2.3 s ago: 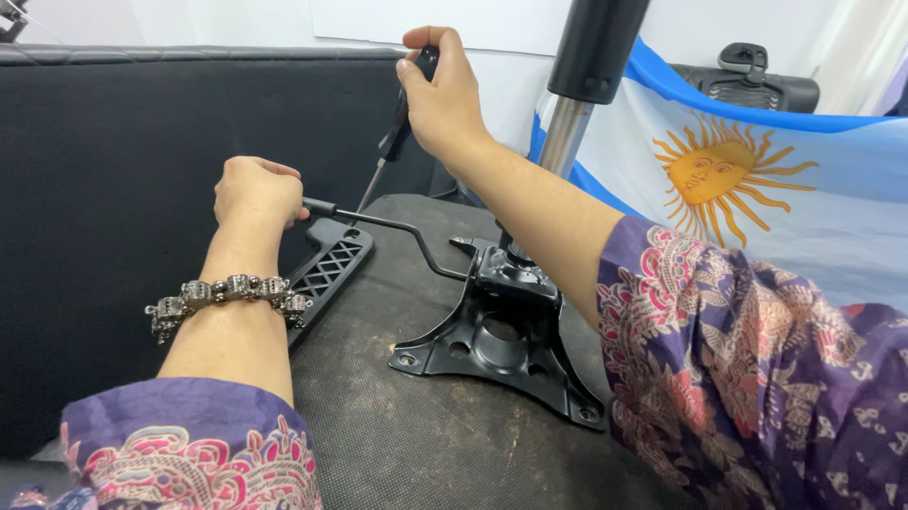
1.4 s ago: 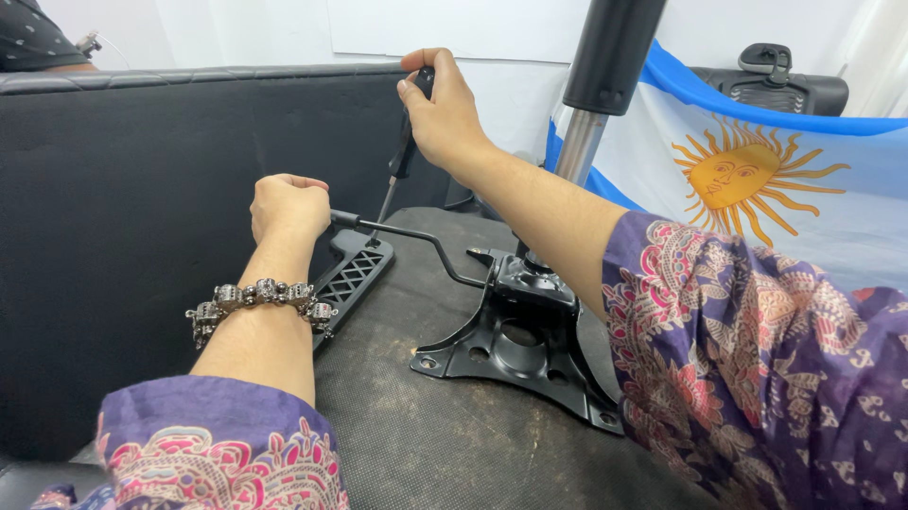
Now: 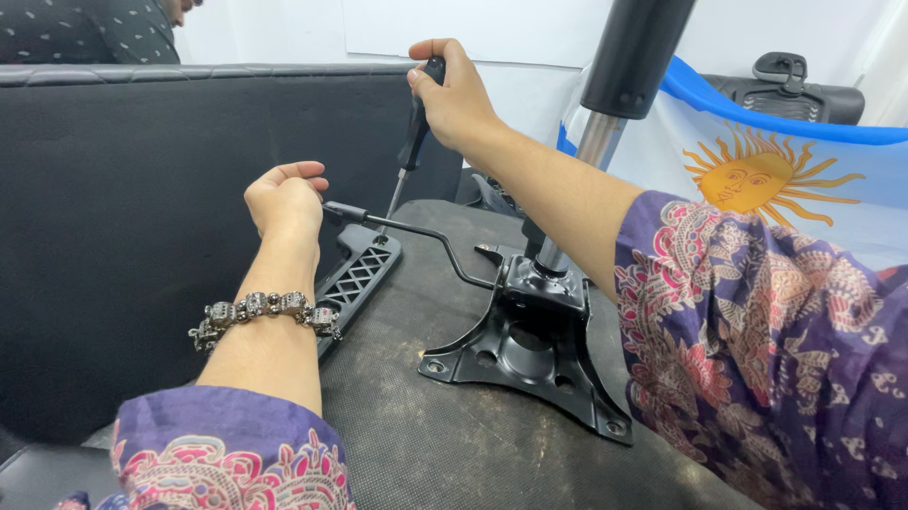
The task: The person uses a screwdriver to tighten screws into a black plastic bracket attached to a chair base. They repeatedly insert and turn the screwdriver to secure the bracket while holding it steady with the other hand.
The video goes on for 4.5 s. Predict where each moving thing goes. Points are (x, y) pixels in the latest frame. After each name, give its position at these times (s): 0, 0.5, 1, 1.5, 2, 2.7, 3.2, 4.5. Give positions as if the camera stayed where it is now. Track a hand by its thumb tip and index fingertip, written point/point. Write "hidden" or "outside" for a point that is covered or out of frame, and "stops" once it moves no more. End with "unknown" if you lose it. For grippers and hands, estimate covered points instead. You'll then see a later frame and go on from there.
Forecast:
black-handled screwdriver: (411, 147) (411, 148) (402, 146) (398, 152) (389, 144) (397, 150) (403, 154) (408, 159)
left hand: (306, 196)/(322, 172) (306, 195)/(322, 171) (303, 196)/(321, 171) (329, 195)/(331, 198) (326, 187)/(331, 195) (332, 192)/(334, 200) (325, 197)/(329, 202) (307, 193)/(324, 203)
right hand: (413, 74)/(414, 55) (411, 74)/(412, 55) (389, 78)/(403, 61) (404, 94)/(403, 66) (377, 88)/(381, 44) (382, 64)/(386, 79) (396, 88)/(401, 94) (377, 78)/(408, 87)

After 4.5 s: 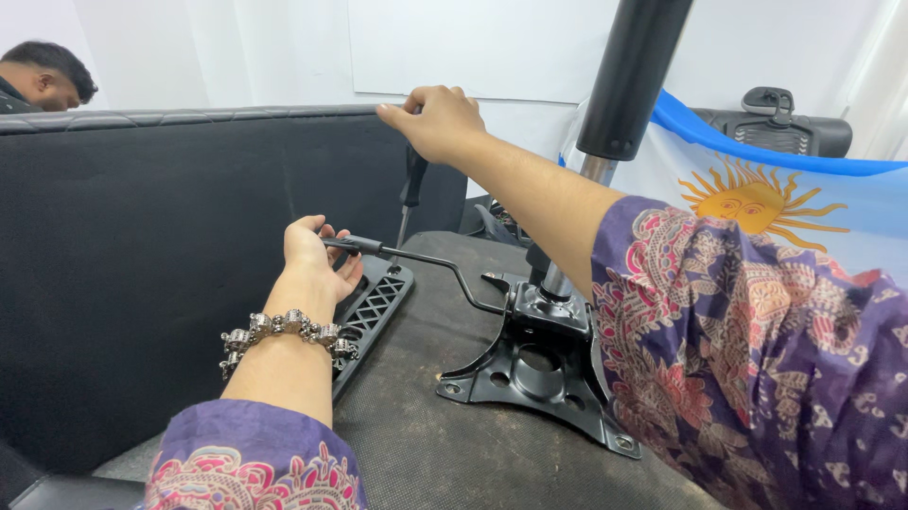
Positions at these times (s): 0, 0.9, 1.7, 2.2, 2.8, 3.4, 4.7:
right hand: (383, 113)/(411, 120) (402, 112)/(406, 120) (383, 121)/(397, 86) (379, 127)/(402, 106) (386, 121)/(402, 87) (395, 132)/(402, 97) (395, 130)/(422, 125)

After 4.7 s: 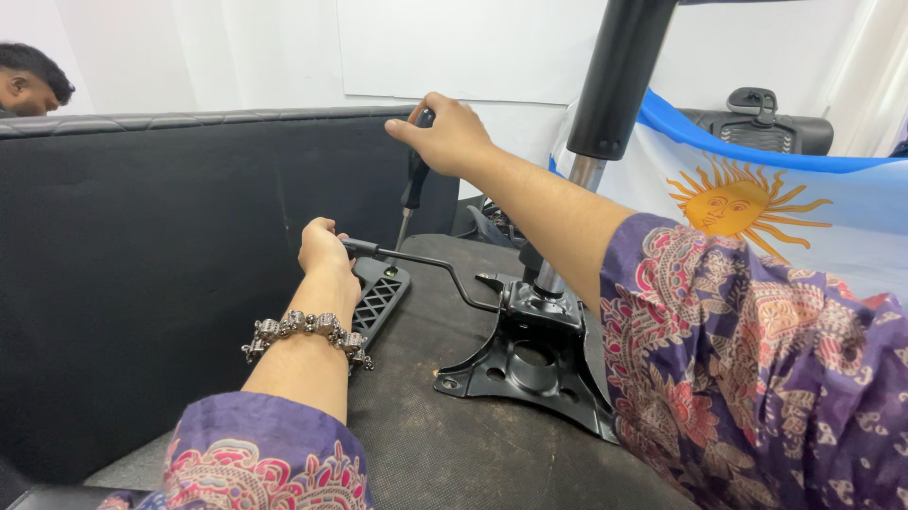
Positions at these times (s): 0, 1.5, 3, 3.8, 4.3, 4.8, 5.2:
right hand: (393, 133)/(420, 129) (395, 122)/(424, 122) (417, 144)/(436, 135) (407, 133)/(427, 134) (412, 150)/(433, 122) (407, 146)/(417, 128) (415, 137)/(424, 108)

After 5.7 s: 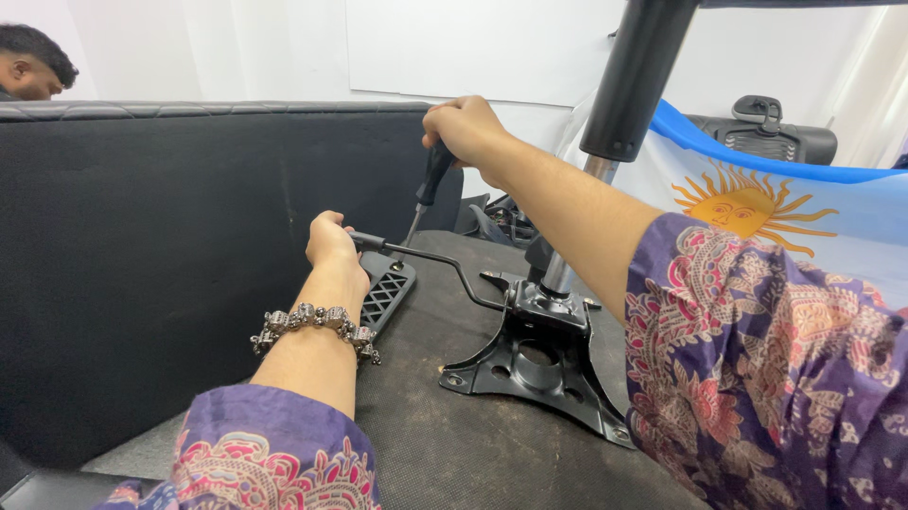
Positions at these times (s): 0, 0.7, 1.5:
right hand: (423, 123)/(422, 121) (420, 143)/(451, 126) (425, 149)/(435, 128)

